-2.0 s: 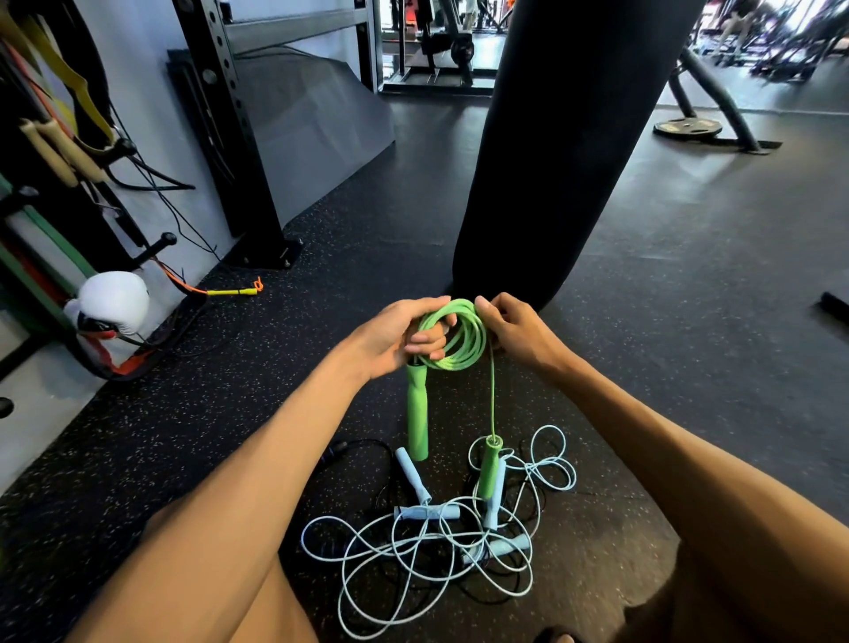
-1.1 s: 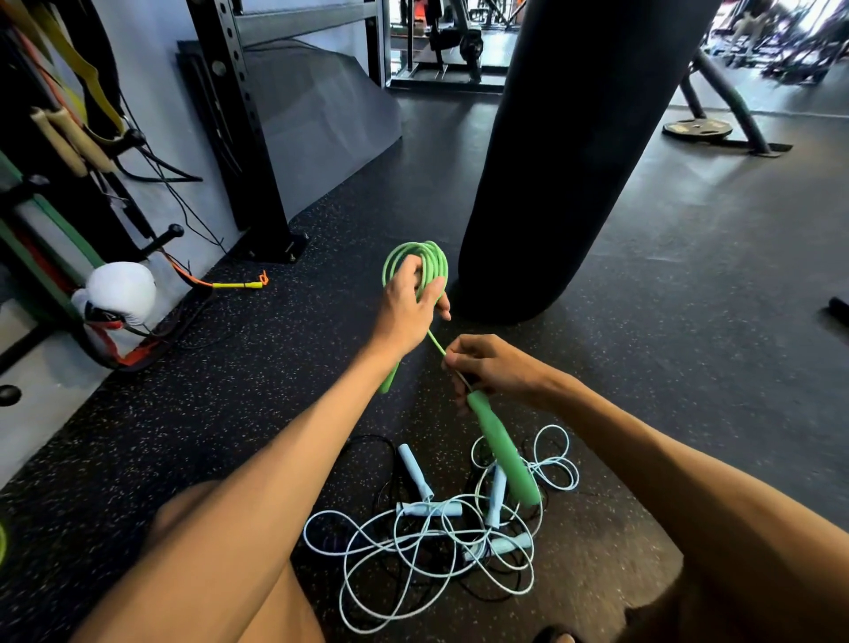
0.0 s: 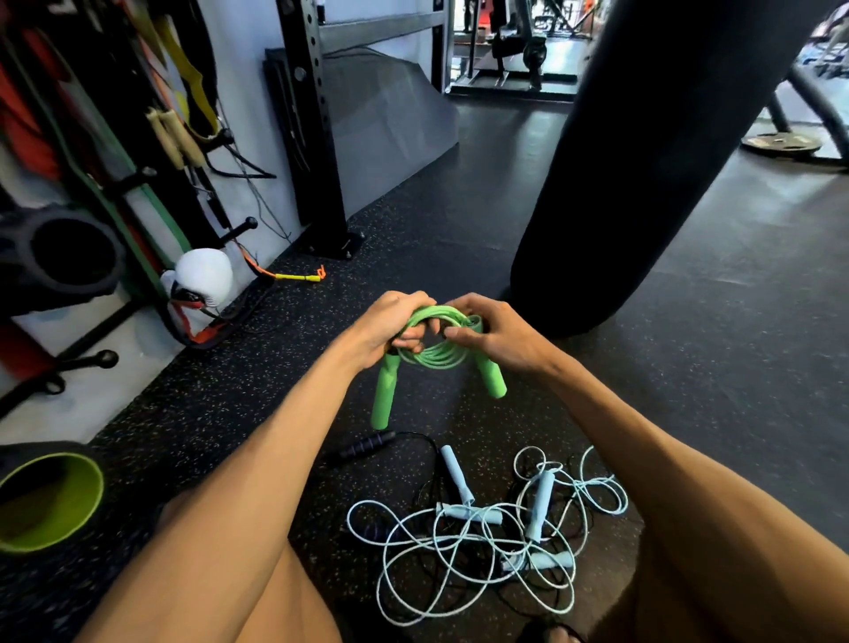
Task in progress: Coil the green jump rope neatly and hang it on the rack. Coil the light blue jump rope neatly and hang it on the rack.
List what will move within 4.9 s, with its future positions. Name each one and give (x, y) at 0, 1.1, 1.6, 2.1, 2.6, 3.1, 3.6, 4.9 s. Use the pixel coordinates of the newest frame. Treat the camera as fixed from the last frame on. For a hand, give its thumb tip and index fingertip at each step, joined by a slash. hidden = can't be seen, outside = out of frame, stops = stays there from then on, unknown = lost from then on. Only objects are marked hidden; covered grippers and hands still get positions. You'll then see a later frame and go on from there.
green jump rope: (436, 341) (155, 346) (114, 361) (100, 363) (128, 373) stops
light blue jump rope: (444, 537) (444, 537) (444, 537) (444, 537) (444, 537) (444, 537) (434, 554) (488, 393)
left hand: (432, 299)/(436, 328) (134, 338)/(134, 335) (90, 355)/(86, 350) (68, 373)/(56, 363) (178, 404)/(177, 405) (385, 427)/(386, 430) (442, 475)/(453, 463) (501, 337)/(497, 320)
right hand: (443, 327)/(441, 315) (161, 337)/(169, 331) (124, 343)/(130, 338) (137, 369)/(116, 343) (247, 397)/(233, 400) (444, 440)/(441, 448) (488, 498)/(487, 501) (535, 345)/(535, 350)

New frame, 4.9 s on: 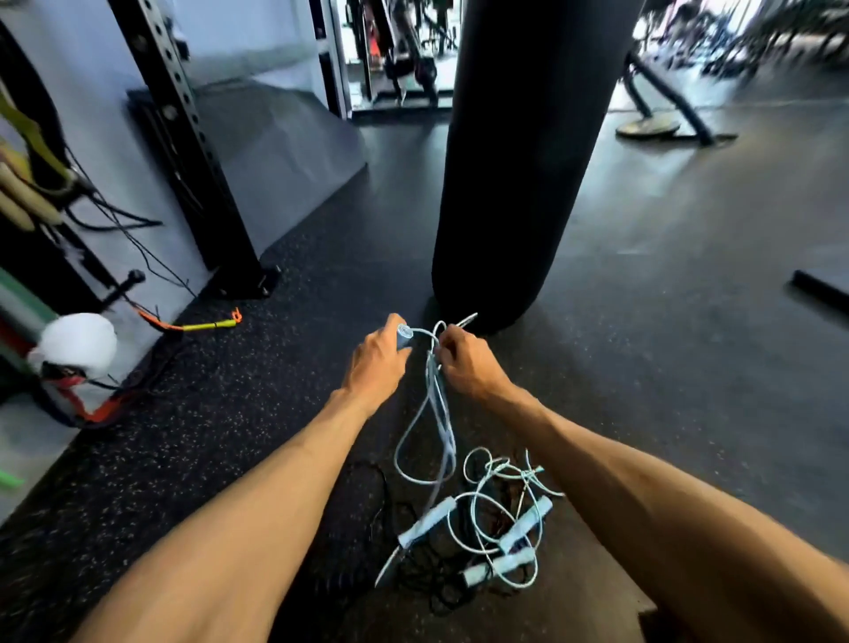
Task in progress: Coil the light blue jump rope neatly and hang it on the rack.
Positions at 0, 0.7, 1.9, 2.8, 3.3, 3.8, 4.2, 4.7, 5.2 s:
light blue jump rope: (430, 404) (436, 391) (426, 427) (443, 409) (454, 378) (456, 380) (442, 361) (419, 354) (410, 350)
left hand: (408, 348)/(401, 331) (393, 312)/(399, 317) (442, 294)/(440, 320) (407, 265)/(423, 270) (450, 315)/(450, 342) (456, 297)/(438, 322) (408, 265)/(410, 286) (347, 276)/(358, 284) (354, 283)/(356, 290)
right hand: (442, 349)/(443, 354) (458, 349)/(462, 346) (470, 354)/(469, 342) (460, 360)/(470, 360) (462, 303)/(463, 313) (480, 301)/(476, 334) (479, 381)/(486, 393) (510, 404)/(517, 398) (531, 419)/(544, 406)

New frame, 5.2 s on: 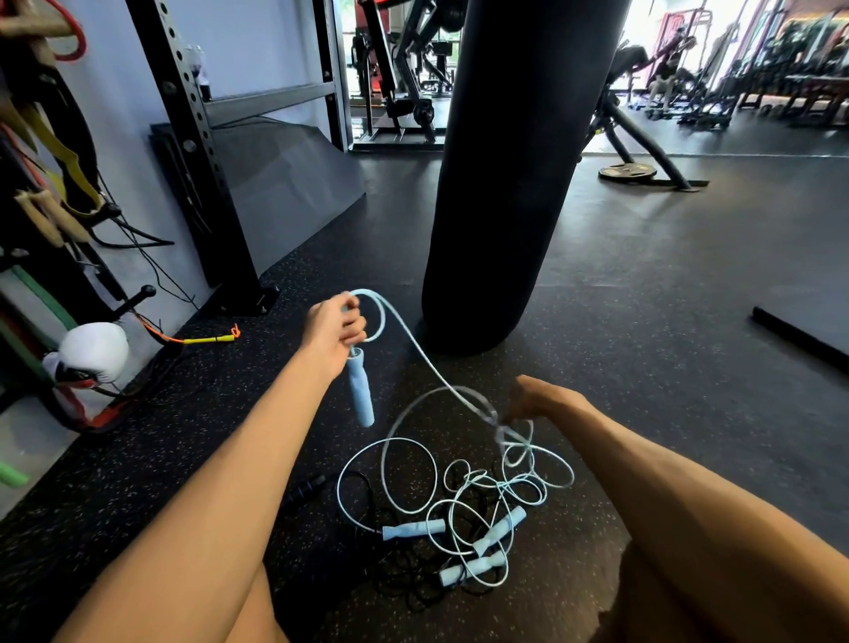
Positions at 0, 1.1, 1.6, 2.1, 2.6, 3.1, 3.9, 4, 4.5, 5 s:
light blue jump rope: (398, 365) (413, 357) (401, 357) (415, 366) (399, 345) (359, 355) (327, 347) (337, 355) (412, 359) (391, 332)
left hand: (351, 302)/(353, 307) (393, 290)/(411, 294) (400, 317)/(404, 329) (425, 327)/(413, 352) (386, 298)/(378, 320) (306, 329)/(317, 337) (283, 319)/(291, 329) (314, 315)/(315, 325) (409, 318)/(402, 337) (376, 288)/(393, 294)
right hand: (500, 424)/(512, 414) (435, 397)/(438, 412) (424, 361)/(425, 358) (430, 334)/(440, 339) (446, 381)/(466, 395) (498, 367)/(508, 380) (546, 415)/(542, 418) (533, 413)/(529, 414) (434, 378)/(438, 352) (436, 395)/(442, 411)

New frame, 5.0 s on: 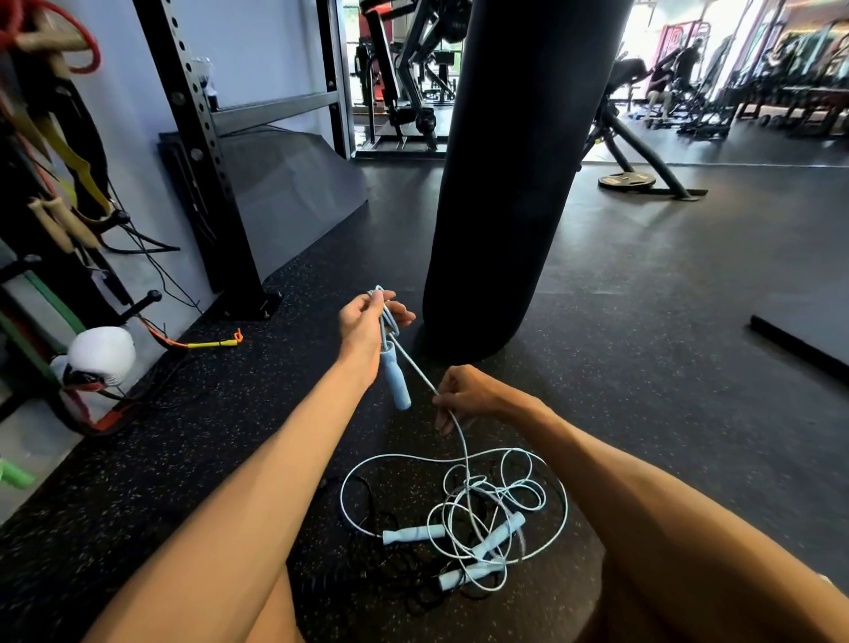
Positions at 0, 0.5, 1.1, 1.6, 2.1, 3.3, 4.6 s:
light blue jump rope: (393, 338) (403, 355) (414, 327) (381, 320) (409, 366) (385, 327) (380, 313)
left hand: (379, 295)/(395, 301) (406, 332)/(408, 357) (393, 289)/(409, 305) (373, 295)/(386, 309) (418, 332)/(412, 362) (390, 318)/(394, 334) (378, 293)/(391, 307)
right hand: (436, 399)/(441, 415) (423, 347)/(425, 351) (448, 361)/(453, 362) (429, 382)/(435, 382) (425, 339)/(434, 339) (422, 363)/(422, 364) (429, 387)/(434, 389)

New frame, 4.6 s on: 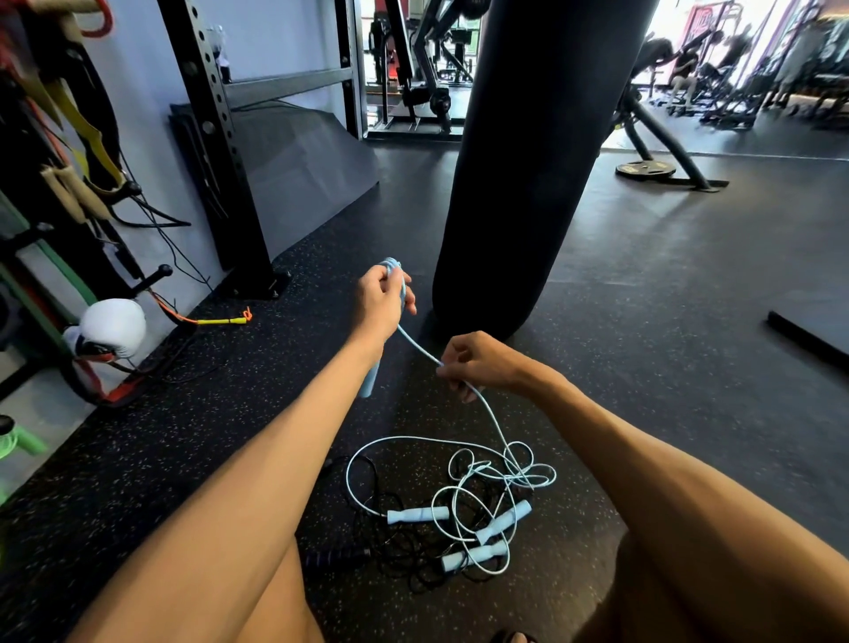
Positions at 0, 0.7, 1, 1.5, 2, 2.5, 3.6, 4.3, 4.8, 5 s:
light blue jump rope: (394, 292) (434, 349) (425, 298) (390, 290) (428, 341) (444, 321) (405, 289) (448, 325) (395, 290) (376, 290)
left hand: (393, 272)/(405, 286) (444, 310)/(437, 337) (408, 265)/(420, 283) (386, 267)/(400, 277) (436, 315)/(441, 343) (437, 285)/(444, 308) (409, 286)/(412, 300) (443, 281)/(444, 308) (382, 259)/(391, 271) (363, 267)/(373, 272)
right hand: (442, 369)/(446, 371) (453, 315)/(462, 318) (467, 369)/(466, 378) (450, 376)/(455, 387) (457, 303)/(457, 308) (471, 327)/(470, 336) (444, 322)/(440, 337) (479, 297)/(483, 304) (454, 361)/(455, 376) (449, 368)/(445, 376)

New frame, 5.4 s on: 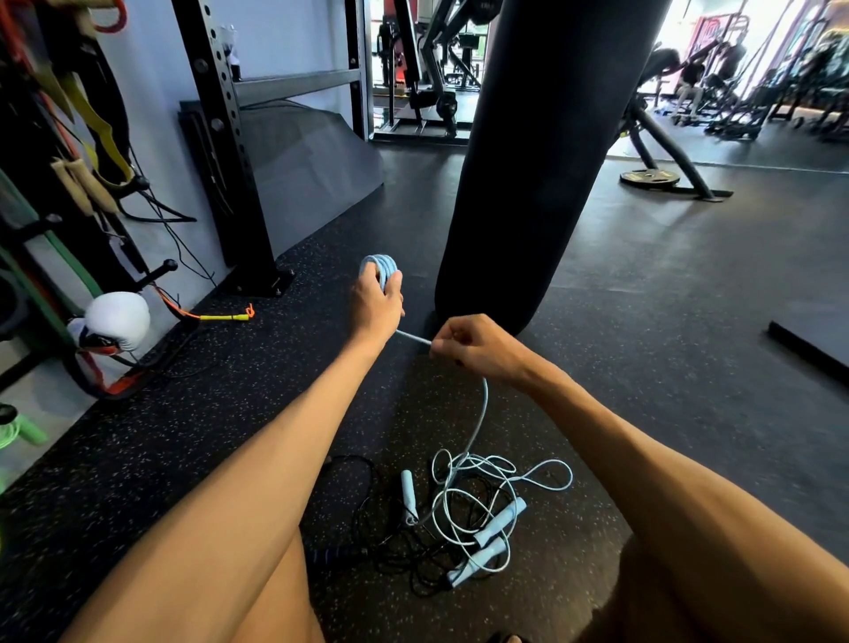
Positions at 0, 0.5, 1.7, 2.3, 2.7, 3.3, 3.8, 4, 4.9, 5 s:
light blue jump rope: (382, 276) (435, 340) (391, 279) (435, 347) (451, 360) (425, 282) (395, 274) (401, 288) (362, 348) (335, 341)
left hand: (392, 274)/(389, 283) (446, 297)/(440, 338) (399, 271)/(404, 279) (456, 313)/(455, 352) (473, 311)/(451, 348) (409, 249)/(426, 265) (394, 254)/(400, 268) (412, 285)/(407, 297) (359, 294)/(355, 338) (325, 285)/(331, 332)
right hand: (435, 343)/(436, 351) (468, 287)/(467, 304) (436, 365)/(441, 376) (465, 306)/(465, 318) (486, 298)/(484, 317) (460, 338)/(459, 373) (439, 369)/(448, 375) (435, 352)/(439, 358) (391, 300)/(388, 327) (364, 294)/(359, 330)

